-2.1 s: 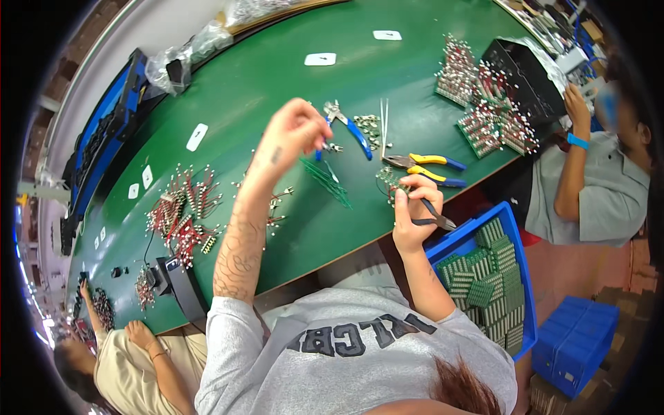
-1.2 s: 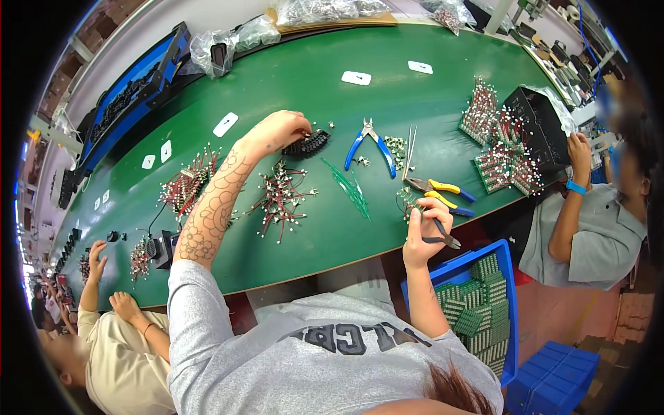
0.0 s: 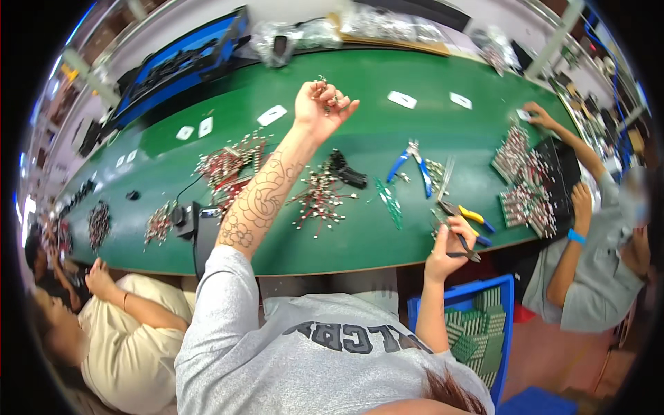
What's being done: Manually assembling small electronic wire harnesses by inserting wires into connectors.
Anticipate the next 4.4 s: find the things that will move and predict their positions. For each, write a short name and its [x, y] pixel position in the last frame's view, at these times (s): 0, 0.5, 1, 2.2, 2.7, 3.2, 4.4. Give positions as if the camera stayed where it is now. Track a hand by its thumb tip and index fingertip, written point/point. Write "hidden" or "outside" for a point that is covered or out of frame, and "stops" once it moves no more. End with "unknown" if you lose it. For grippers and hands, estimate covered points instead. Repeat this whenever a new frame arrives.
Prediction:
black-handled cutters: [465, 250] [472, 245] [474, 240] [486, 237] [481, 232] [481, 243] [462, 255]
handful of small connector parts: [324, 90] [219, 140] [192, 175] hidden hidden hidden hidden
left hand: [328, 84]/[326, 99] [216, 131]/[225, 124] [178, 171]/[179, 166] unknown
right hand: [442, 227]/[453, 229] [451, 225]/[460, 227] [453, 221]/[461, 221] [477, 222]/[479, 220] [470, 216]/[476, 214] [465, 224]/[471, 226] [443, 228]/[455, 229]

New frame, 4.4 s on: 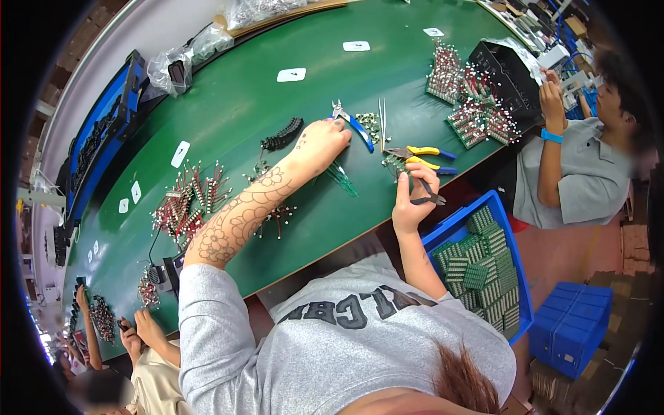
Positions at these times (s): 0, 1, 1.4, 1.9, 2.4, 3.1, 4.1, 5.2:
black-handled cutters: [431, 195] [427, 196] [425, 197] [375, 170] [369, 154] [362, 160] [432, 133] [455, 192]
metal tweezers: [382, 122] [382, 122] [382, 122] [382, 122] [382, 122] [382, 122] [382, 122] [462, 173]
circuit board strip with red wires: [395, 166] [402, 166] [405, 166] [362, 164] [343, 170] [351, 171] stops
left hand: [344, 141]/[337, 138] [392, 111]/[372, 108] [380, 110]/[375, 109] [372, 114]/[372, 109] [327, 132]/[331, 132] [336, 145]/[340, 141] [391, 109]/[385, 104] [371, 129]/[359, 103]

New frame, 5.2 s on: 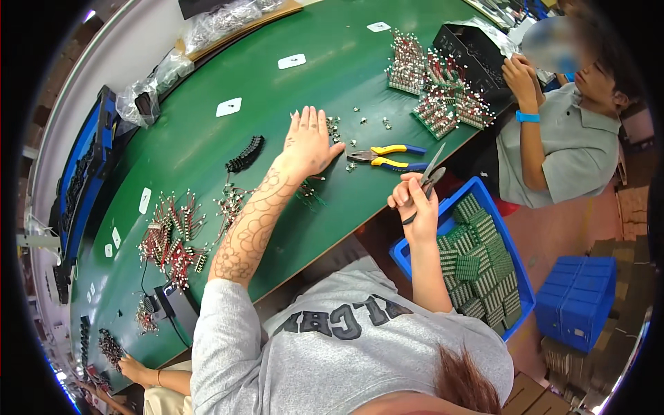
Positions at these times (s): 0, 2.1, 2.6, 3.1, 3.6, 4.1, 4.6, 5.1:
black-handled cutters: [425, 188] [428, 190] [430, 190] [427, 188] [439, 195] [402, 187] [338, 158] [326, 144]
metal tweezers: [433, 166] [426, 168] [427, 167] [425, 166] [436, 173] [386, 176] [327, 154] [312, 154]
circuit board strip with red wires: [308, 187] [308, 187] [308, 187] [308, 187] [308, 187] [308, 187] [290, 187] [186, 219]
cluster of small circuit board pieces: [332, 128] [361, 110] stops
left hand: [333, 134]/[318, 108] [343, 169]/[339, 165] [351, 175]/[349, 169] [340, 119]/[337, 111] [345, 120]/[343, 110] [325, 114]/[325, 105] [295, 178]/[282, 167] [227, 169]/[226, 160]
right hand: [410, 180]/[401, 176] [413, 183]/[404, 180] [413, 185]/[404, 181] [413, 183]/[404, 180] [425, 191]/[417, 189] [388, 187]/[384, 189] [341, 168]/[349, 164] [315, 155]/[323, 145]

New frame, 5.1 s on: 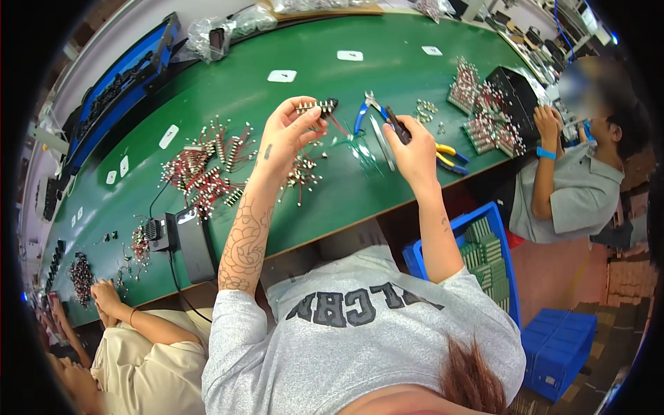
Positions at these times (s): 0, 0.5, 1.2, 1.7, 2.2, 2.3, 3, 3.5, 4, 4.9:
black-handled cutters: [397, 126] [302, 121] [307, 129] [308, 129] [311, 136] [312, 139] [312, 129] [323, 136] [317, 136] [314, 136]
circuit board strip with red wires: [314, 108] [262, 119] [272, 127] [272, 133] [276, 139] [280, 142] [274, 131] [266, 127] [279, 135] [282, 139]
left hand: [317, 108]/[316, 102] [265, 119]/[266, 110] [270, 127]/[273, 120] [277, 130]/[279, 125] [281, 137]/[284, 137] [280, 139]/[285, 139] [274, 133]/[277, 125] [266, 128]/[267, 120] [286, 137]/[286, 131] [283, 142]/[285, 137]
right hand: [386, 131]/[393, 126] [298, 132]/[295, 122] [310, 135]/[305, 125] [311, 136]/[306, 126] [313, 146]/[306, 141] [314, 148]/[306, 143] [320, 136]/[306, 124] [328, 138]/[314, 127] [322, 138]/[308, 125] [318, 142]/[310, 133]

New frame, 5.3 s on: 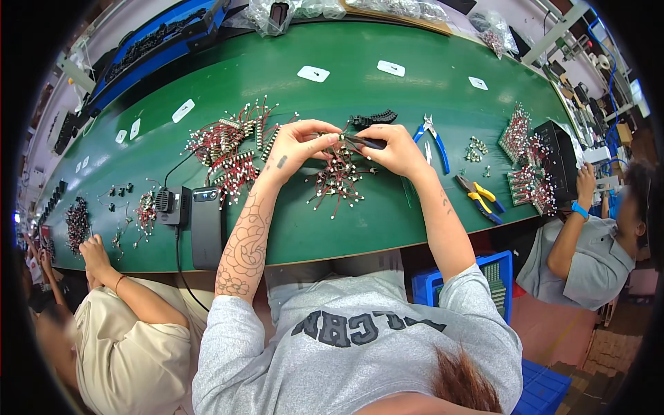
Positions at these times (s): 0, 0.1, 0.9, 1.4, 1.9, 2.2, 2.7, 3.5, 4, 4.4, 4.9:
black-handled cutters: [366, 142] [364, 142] [371, 139] [373, 146] [366, 149] [377, 132] [368, 136] [367, 148] [365, 139] [365, 146] [368, 148]
circuit board strip with red wires: [332, 136] [328, 136] [328, 128] [330, 139] [333, 147] [335, 142] [332, 135] [338, 149] [335, 138] [337, 143] [341, 147]
left hand: [336, 141]/[337, 137] [338, 143]/[337, 138] [328, 130]/[330, 124] [333, 142]/[336, 133] [339, 156]/[347, 140] [337, 151]/[345, 135] [332, 137]/[336, 129] [332, 147]/[337, 143] [329, 134]/[331, 132] [334, 141]/[335, 141] [331, 142]/[335, 140]
right hand: [365, 154]/[359, 142] [364, 152]/[359, 140] [375, 145]/[365, 131] [381, 150]/[368, 133] [376, 152]/[361, 136] [382, 142]/[372, 124] [371, 145]/[362, 129] [367, 160]/[360, 150] [371, 147]/[361, 131] [369, 150]/[361, 137] [368, 158]/[359, 151]

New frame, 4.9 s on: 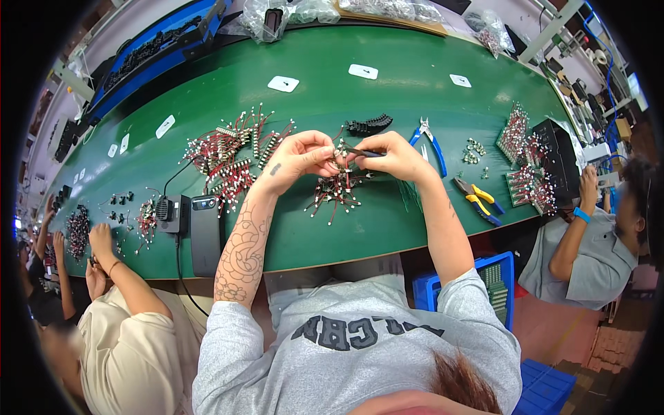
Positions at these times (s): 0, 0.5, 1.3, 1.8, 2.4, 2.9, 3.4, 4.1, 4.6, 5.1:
black-handled cutters: [364, 153] [365, 144] [361, 147] [361, 149] [360, 148] [361, 149] [359, 152] [369, 137] [378, 132] [365, 137]
left hand: [326, 148]/[331, 146] [324, 138]/[327, 136] [332, 144]/[335, 143] [333, 147]/[336, 148] [335, 148]/[335, 147] [336, 151]/[335, 153] [335, 153]/[336, 155] [284, 260]/[326, 266] [363, 319]/[391, 287] [340, 134]/[338, 136]
right hand: [365, 163]/[355, 156] [369, 151]/[356, 134] [365, 153]/[357, 139] [363, 160]/[354, 149] [360, 157]/[352, 148] [361, 160]/[350, 150] [362, 164]/[350, 154] [364, 149]/[357, 136] [369, 141]/[364, 127] [364, 144]/[360, 132]

